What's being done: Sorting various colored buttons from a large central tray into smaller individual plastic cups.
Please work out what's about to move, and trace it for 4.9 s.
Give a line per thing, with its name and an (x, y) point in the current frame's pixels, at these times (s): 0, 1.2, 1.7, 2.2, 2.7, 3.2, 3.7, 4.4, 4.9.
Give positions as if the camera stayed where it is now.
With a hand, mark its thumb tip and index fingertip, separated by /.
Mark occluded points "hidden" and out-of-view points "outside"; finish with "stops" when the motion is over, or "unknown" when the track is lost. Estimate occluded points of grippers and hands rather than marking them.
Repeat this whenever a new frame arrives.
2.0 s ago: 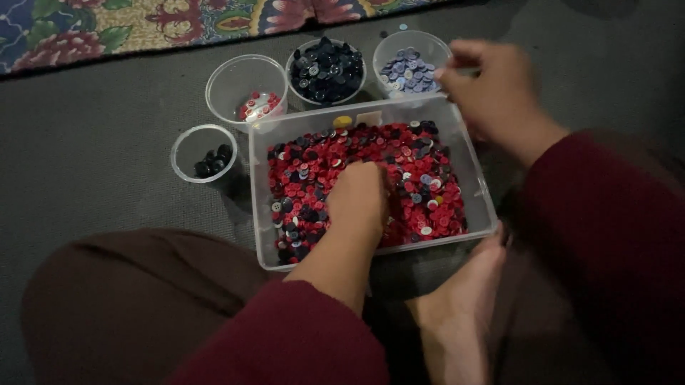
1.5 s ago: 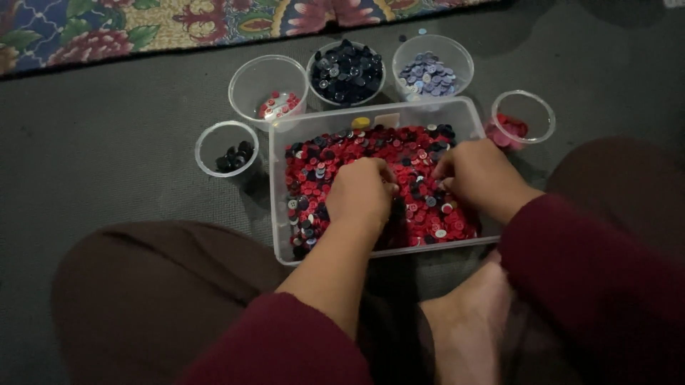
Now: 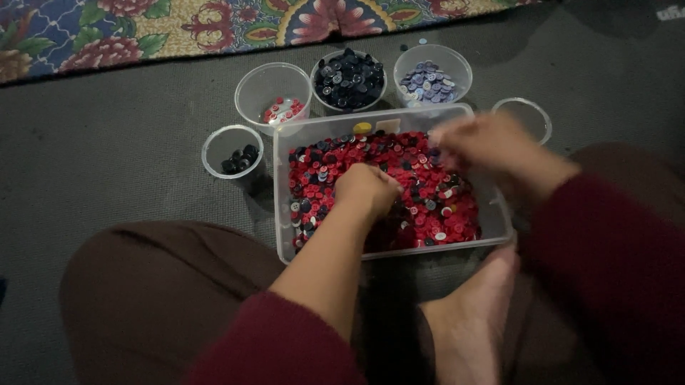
left hand: (394, 196)/(390, 189) (358, 198)/(359, 190) (387, 210)/(390, 209) (398, 208)/(401, 197) (405, 207)/(400, 199) (369, 201)/(366, 190) (346, 171)/(348, 170) (345, 187)/(343, 188) (363, 194)/(361, 195)
right hand: (434, 136)/(437, 135) (442, 186)/(442, 157) (463, 86)/(467, 53) (410, 204)/(405, 190) (412, 202)/(402, 186) (406, 206)/(397, 192) (435, 90)/(427, 65) (382, 198)/(380, 184) (403, 208)/(405, 192)

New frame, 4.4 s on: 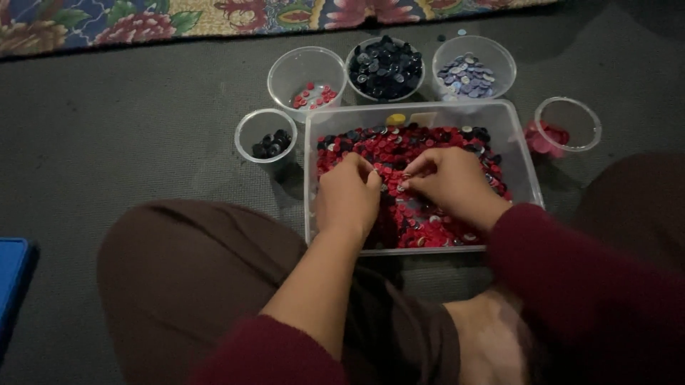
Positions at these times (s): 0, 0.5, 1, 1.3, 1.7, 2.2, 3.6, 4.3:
left hand: (373, 176)/(370, 177) (392, 185)/(389, 186) (392, 192)/(390, 194) (387, 192)/(386, 195) (393, 188)/(393, 194) (406, 152)/(396, 146) (388, 204)/(395, 200) (402, 169)/(404, 169)
right hand: (408, 190)/(407, 176) (431, 202)/(433, 185) (459, 187)/(453, 186) (454, 181)/(456, 180) (486, 90)/(484, 85) (465, 194)/(463, 182) (433, 189)/(434, 181) (455, 177)/(451, 167)

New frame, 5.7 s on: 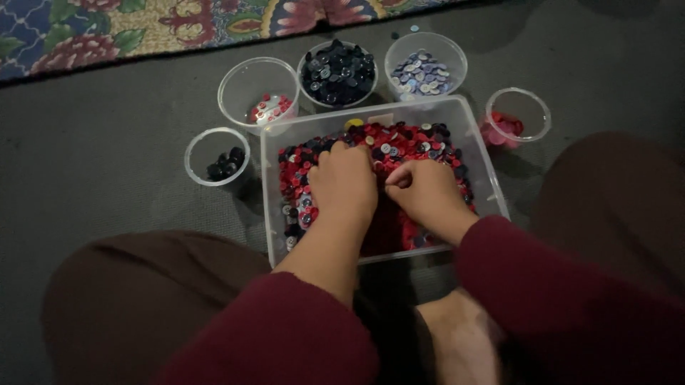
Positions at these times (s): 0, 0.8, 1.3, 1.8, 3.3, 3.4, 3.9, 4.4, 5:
white round button: hidden (372, 172) (389, 161) hidden hidden hidden hidden hidden hidden
left hand: (358, 164)/(362, 164) (357, 189)/(352, 183) (362, 200)/(355, 192) (403, 73)/(394, 66) (363, 156)/(362, 149) (375, 135)/(375, 130) (369, 146)/(370, 132) (364, 169)/(366, 160) (367, 161)/(360, 158)
right hand: (390, 190)/(391, 183) (377, 174)/(381, 165) (395, 176)/(390, 166) (417, 185)/(415, 188) (457, 89)/(460, 71) (443, 116)/(440, 102) (404, 145)/(404, 130) (411, 155)/(414, 147) (396, 144)/(395, 136)

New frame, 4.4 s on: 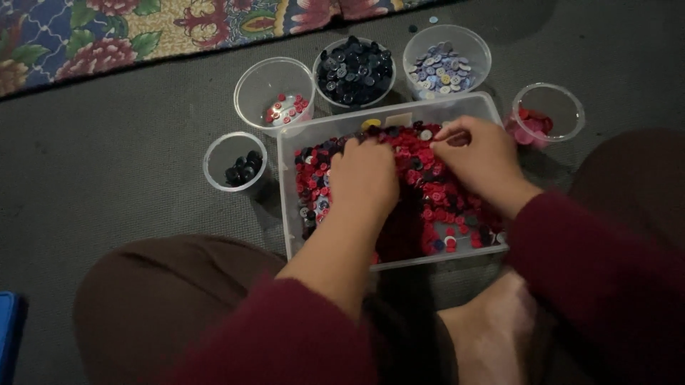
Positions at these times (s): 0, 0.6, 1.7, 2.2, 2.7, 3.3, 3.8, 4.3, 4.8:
light blue button: hidden hidden hidden hidden hidden (392, 166) (392, 166) (392, 166) (405, 159)
left hand: (383, 170)/(385, 160) (387, 162)/(379, 159) (389, 161)/(394, 147) (394, 179)/(400, 164) (456, 102)/(447, 64) (346, 194)/(344, 169) (349, 206)/(337, 176) (393, 218)/(391, 216) (367, 204)/(370, 198)
right hand: (433, 154)/(436, 146) (417, 142)/(415, 134) (430, 146)/(430, 142) (470, 116)/(464, 104) (458, 165)/(456, 162) (460, 150)/(448, 140) (455, 153)/(440, 142) (448, 149)/(436, 134) (442, 177)/(407, 176)

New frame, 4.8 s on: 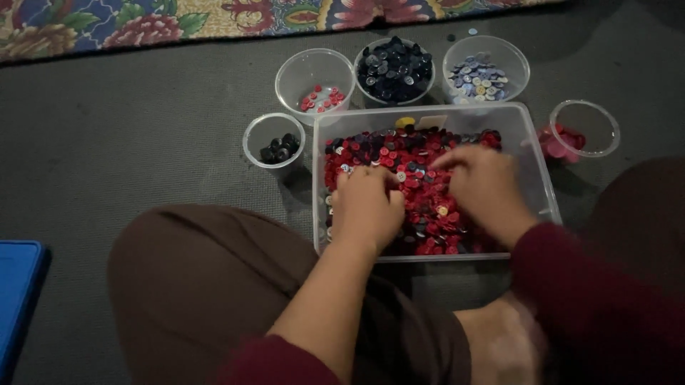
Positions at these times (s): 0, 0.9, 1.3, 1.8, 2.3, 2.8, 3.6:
light blue button: (433, 154) (459, 143) hidden hidden hidden hidden hidden
left hand: (391, 193)/(394, 189) (384, 196)/(387, 190) (434, 214)/(433, 211) (366, 193)/(360, 180) (383, 202)/(379, 184) (374, 189)/(371, 177) (417, 197)/(418, 191)
right hand: (466, 176)/(432, 172) (460, 151)/(453, 133) (502, 94)/(498, 79) (465, 198)/(461, 190) (519, 70)/(523, 42) (440, 202)/(436, 191) (429, 196)/(428, 184)

